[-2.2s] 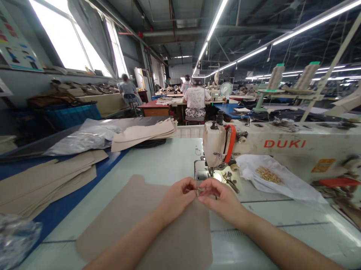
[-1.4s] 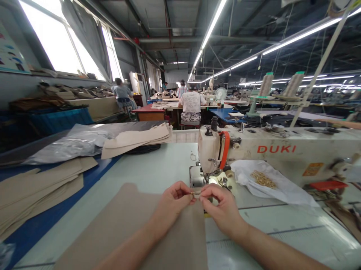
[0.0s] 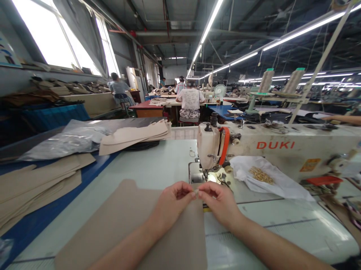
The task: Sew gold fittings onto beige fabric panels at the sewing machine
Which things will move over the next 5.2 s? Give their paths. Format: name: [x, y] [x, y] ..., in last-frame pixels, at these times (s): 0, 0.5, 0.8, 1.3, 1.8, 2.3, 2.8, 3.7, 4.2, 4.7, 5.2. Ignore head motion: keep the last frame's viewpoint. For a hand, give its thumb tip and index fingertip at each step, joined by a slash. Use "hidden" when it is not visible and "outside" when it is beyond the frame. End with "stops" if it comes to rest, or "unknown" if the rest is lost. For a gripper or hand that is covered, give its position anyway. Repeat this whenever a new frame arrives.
beige fabric panel: [138, 232] [138, 232] [138, 232] [139, 235] [136, 248] [139, 248] [138, 246] [142, 243] [148, 236] [150, 232] [149, 233]
small beige tab with gold fitting: [196, 192] [197, 192] [197, 193] [206, 193] [197, 190] [198, 188] [200, 191] stops
left hand: [196, 194]/[192, 196] [195, 194]/[195, 197] [196, 195]/[194, 198] [190, 201]/[194, 191] [189, 198]/[192, 190] [194, 194]/[198, 195] [195, 191]/[198, 198] [197, 192]/[199, 197] [199, 191]/[199, 197] stops
right hand: [200, 193]/[198, 193] [200, 194]/[198, 196] [199, 195]/[197, 198] [208, 190]/[211, 193] [199, 191]/[201, 193] [196, 193]/[200, 195] [199, 191]/[201, 194] [209, 211]/[204, 207] [204, 212]/[202, 213] stops

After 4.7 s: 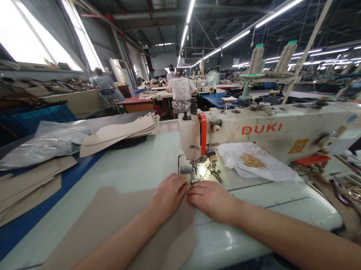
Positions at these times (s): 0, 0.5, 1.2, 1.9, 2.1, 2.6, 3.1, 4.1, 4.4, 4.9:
beige fabric panel: [129, 234] [128, 235] [124, 238] [144, 211] [144, 209] [145, 209] [144, 213] stops
small beige tab with gold fitting: [188, 184] [189, 184] [187, 183] [195, 170] stops
left hand: [188, 184]/[188, 189] [188, 184]/[188, 190] [185, 186]/[190, 189] [194, 173]/[197, 175] stops
right hand: [191, 205]/[189, 204] [191, 203]/[189, 203] [191, 200]/[191, 200] [199, 185]/[197, 185] [199, 184]/[197, 184] [198, 184]/[197, 184] [201, 180]/[196, 181] [199, 168]/[197, 171] [200, 168]/[199, 169] [201, 166]/[201, 167]

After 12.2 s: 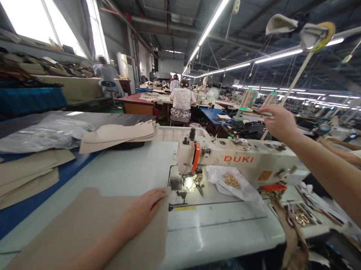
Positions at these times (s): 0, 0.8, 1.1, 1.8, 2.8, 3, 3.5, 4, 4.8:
beige fabric panel: [100, 232] [89, 244] [90, 245] [82, 248] [103, 197] stops
metal tweezers: hidden [191, 183] [191, 187] hidden [199, 195] [199, 196] [199, 197] [199, 196] [199, 199]
left hand: [161, 201]/[166, 198] [161, 201]/[167, 200] [160, 198]/[167, 198] [126, 264]/[135, 230] [182, 183]/[184, 179] [183, 181]/[185, 180] stops

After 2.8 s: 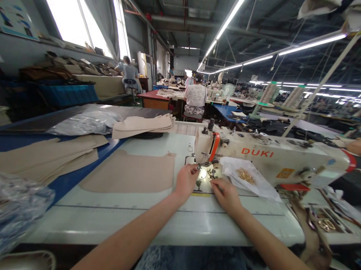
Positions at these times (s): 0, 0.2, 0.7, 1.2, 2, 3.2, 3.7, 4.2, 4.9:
metal tweezers: [213, 183] [213, 184] [214, 184] [213, 183] [213, 186] hidden hidden [225, 218] [227, 207]
left hand: [198, 171]/[199, 168] [198, 169]/[200, 168] [196, 168]/[199, 170] [198, 170]/[200, 169] [197, 168]/[199, 168] [195, 174]/[200, 172] [194, 199]/[198, 202] [195, 209]/[212, 203] [191, 176]/[193, 180]
right hand: [214, 185]/[210, 185] [214, 184]/[209, 185] [214, 185]/[209, 185] [213, 185]/[209, 185] [213, 186]/[208, 187] [202, 174]/[197, 171] [202, 193]/[202, 202] [212, 215]/[209, 222] [217, 203]/[212, 203]

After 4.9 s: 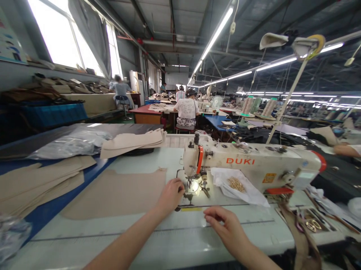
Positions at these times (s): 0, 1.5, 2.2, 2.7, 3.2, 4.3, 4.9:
metal tweezers: [217, 220] hidden [306, 228] hidden hidden hidden hidden
thread snips: hidden hidden hidden hidden [310, 225] [219, 235] [222, 240]
left hand: [182, 192]/[185, 195] [198, 228]/[202, 228] [213, 209]/[210, 214] [214, 213]/[209, 218] [210, 217]/[207, 221] stops
right hand: [207, 217]/[203, 217] [211, 230]/[203, 234] [304, 235]/[297, 232] unknown

